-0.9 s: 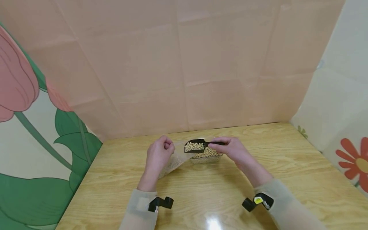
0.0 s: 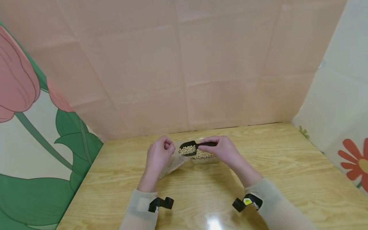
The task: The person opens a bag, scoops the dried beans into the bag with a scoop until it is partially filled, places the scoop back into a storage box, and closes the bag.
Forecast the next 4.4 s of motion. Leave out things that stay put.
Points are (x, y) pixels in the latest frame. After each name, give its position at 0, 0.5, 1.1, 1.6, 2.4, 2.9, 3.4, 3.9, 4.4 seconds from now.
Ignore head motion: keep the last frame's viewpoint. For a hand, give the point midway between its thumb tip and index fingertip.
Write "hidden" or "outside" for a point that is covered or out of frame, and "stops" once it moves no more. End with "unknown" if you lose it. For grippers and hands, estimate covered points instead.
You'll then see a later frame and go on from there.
black plastic scoop: (192, 148) (191, 146) (192, 144) (203, 141) (215, 142) (217, 144) (217, 145) (215, 147) (213, 148)
right hand: (206, 146) (204, 144) (207, 142) (219, 139) (229, 139) (230, 141) (228, 141) (226, 143) (225, 145)

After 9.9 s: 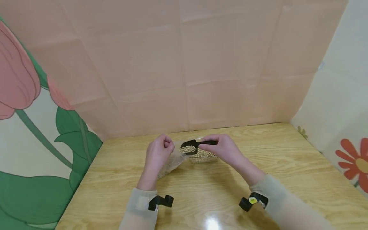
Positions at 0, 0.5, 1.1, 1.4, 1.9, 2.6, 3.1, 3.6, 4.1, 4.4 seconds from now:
black plastic scoop: (193, 147) (190, 146) (197, 143) (203, 142) (211, 141) (215, 145) stops
right hand: (206, 144) (203, 143) (212, 141) (218, 140) (227, 140) (229, 142) (227, 141) (224, 139) stops

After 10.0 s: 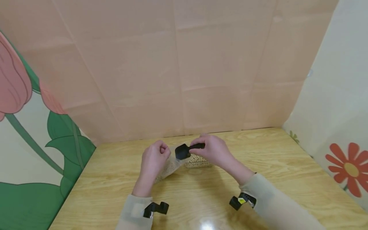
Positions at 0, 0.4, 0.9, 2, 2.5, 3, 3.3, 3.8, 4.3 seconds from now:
black plastic scoop: (185, 151) (190, 147) (201, 143) (210, 148) (209, 149) (208, 149) (207, 150) (205, 151) (200, 153)
right hand: (197, 150) (205, 146) (217, 142) (222, 144) (220, 145) (219, 146) (219, 146) (217, 148) (213, 152)

